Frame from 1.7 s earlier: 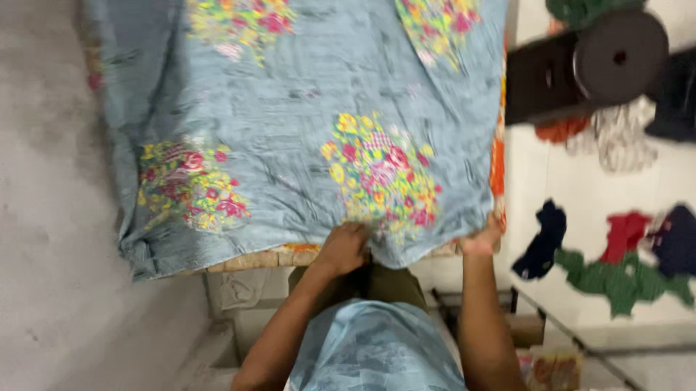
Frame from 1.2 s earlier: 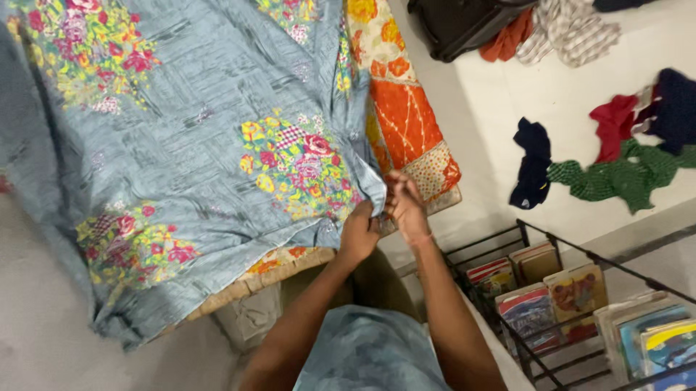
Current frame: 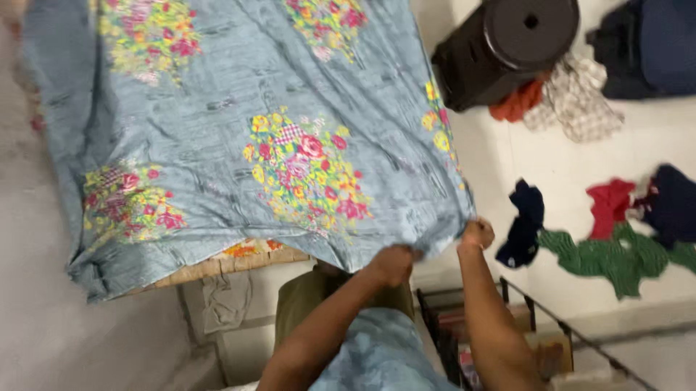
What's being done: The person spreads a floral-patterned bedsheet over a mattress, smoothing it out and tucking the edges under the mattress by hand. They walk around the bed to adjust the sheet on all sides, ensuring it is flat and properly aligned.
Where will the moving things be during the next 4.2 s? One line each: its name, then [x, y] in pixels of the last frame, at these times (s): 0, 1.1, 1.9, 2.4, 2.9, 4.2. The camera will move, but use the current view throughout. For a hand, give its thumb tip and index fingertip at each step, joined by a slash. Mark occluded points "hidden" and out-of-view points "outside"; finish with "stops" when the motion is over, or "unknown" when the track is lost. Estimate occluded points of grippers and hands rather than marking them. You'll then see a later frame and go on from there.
blue floral bedsheet: [245, 125] [199, 137] [205, 142] [195, 146] [218, 78] [218, 78]
left hand: [407, 271]/[420, 256] [149, 273]/[126, 261] [128, 298]/[129, 306] [98, 296]/[86, 299] [144, 264]/[136, 250] [362, 294]/[362, 270]
right hand: [477, 217]/[478, 212] [194, 259]/[180, 245] [204, 267]/[199, 264] [194, 296]/[191, 294] [142, 274]/[134, 264] [379, 294]/[364, 262]

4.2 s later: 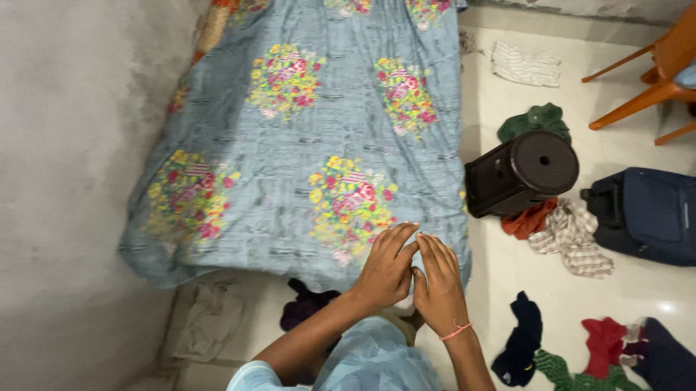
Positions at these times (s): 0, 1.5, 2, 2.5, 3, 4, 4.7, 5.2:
blue floral bedsheet: [315, 130] [315, 130] [315, 130] [315, 130] [315, 130] outside outside [330, 114]
left hand: [408, 267]/[419, 239] [560, 60]/[556, 31] outside outside outside outside outside outside
right hand: [420, 271]/[420, 235] [565, 54]/[558, 30] outside outside outside outside outside outside

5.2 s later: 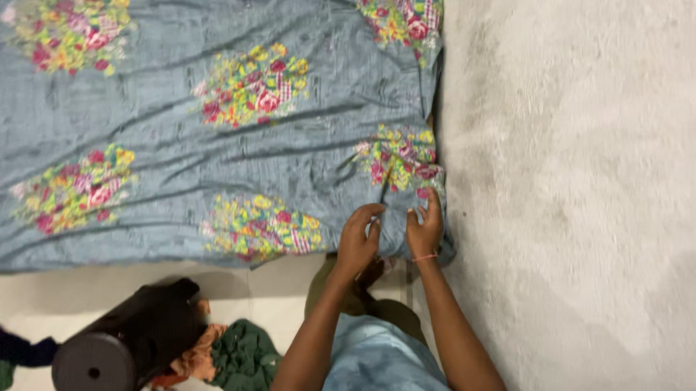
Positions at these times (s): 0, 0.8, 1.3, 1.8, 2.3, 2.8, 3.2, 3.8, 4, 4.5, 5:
blue floral bedsheet: [217, 125] [217, 125] [277, 25] [278, 3] [274, 17] [270, 20] [277, 2] [284, 8] [287, 7] [295, 15] [297, 74]
left hand: [376, 223]/[381, 209] [343, 39]/[349, 18] [365, 2]/outside [359, 1]/outside outside outside outside outside outside outside [387, 159]/[387, 144]
right hand: [411, 210]/[429, 187] [409, 40]/[412, 17] outside outside outside outside outside [418, 3]/[429, 4] [422, 6]/[432, 8] [407, 69]/[426, 48] [396, 115]/[404, 96]

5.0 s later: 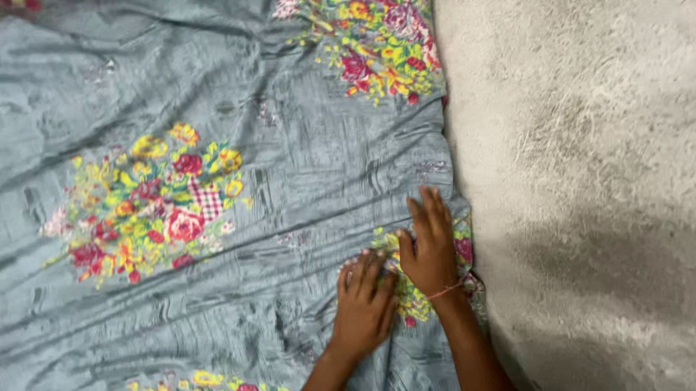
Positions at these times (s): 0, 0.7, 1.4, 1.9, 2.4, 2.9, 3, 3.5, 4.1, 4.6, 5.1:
blue floral bedsheet: [223, 185] [230, 232] [250, 241] [246, 249] [243, 243] [240, 257] [242, 259] [250, 247] [146, 192] outside outside
left hand: [396, 298]/[392, 271] [440, 384]/[441, 350] outside outside outside [478, 381]/[477, 367] outside/[487, 385] outside outside outside outside
right hand: [402, 229]/[411, 198] [432, 291]/[461, 263] outside/[475, 383] outside [459, 359]/[455, 358] outside outside outside outside outside outside

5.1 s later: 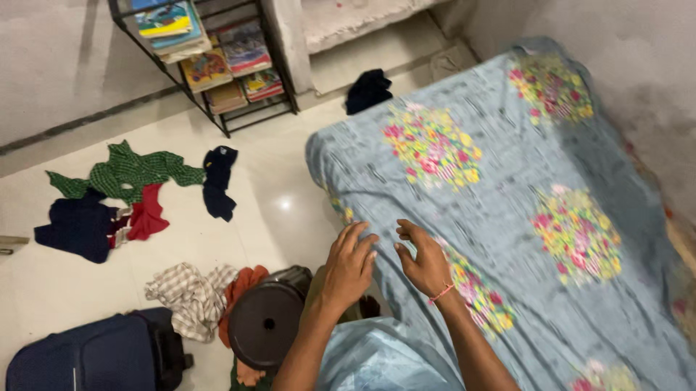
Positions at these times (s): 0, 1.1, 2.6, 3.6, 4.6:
blue floral bedsheet: [511, 234] [511, 234] [511, 234] [504, 201] [510, 240]
left hand: [375, 254]/[375, 237] outside outside [613, 98]/[615, 105] [624, 152]/[638, 159]
right hand: [397, 248]/[401, 223] [290, 20]/[300, 4] [547, 7]/[558, 12] [580, 117]/[584, 123] [657, 208]/[660, 220]

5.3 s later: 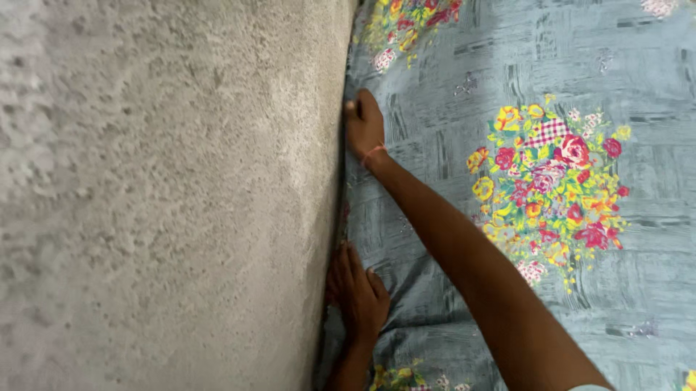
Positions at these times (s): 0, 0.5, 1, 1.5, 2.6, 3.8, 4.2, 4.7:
blue floral bedsheet: [522, 195] [515, 194] [522, 196] [519, 222] [549, 361] outside outside outside
left hand: [370, 269]/[349, 243] [371, 265]/[347, 239] [372, 266]/[346, 241] [376, 269]/[345, 242] [364, 315]/[339, 296] outside outside outside
right hand: [350, 105]/[355, 107] [352, 142]/[349, 122] [357, 152]/[347, 127] [337, 229]/[335, 206] outside outside outside outside

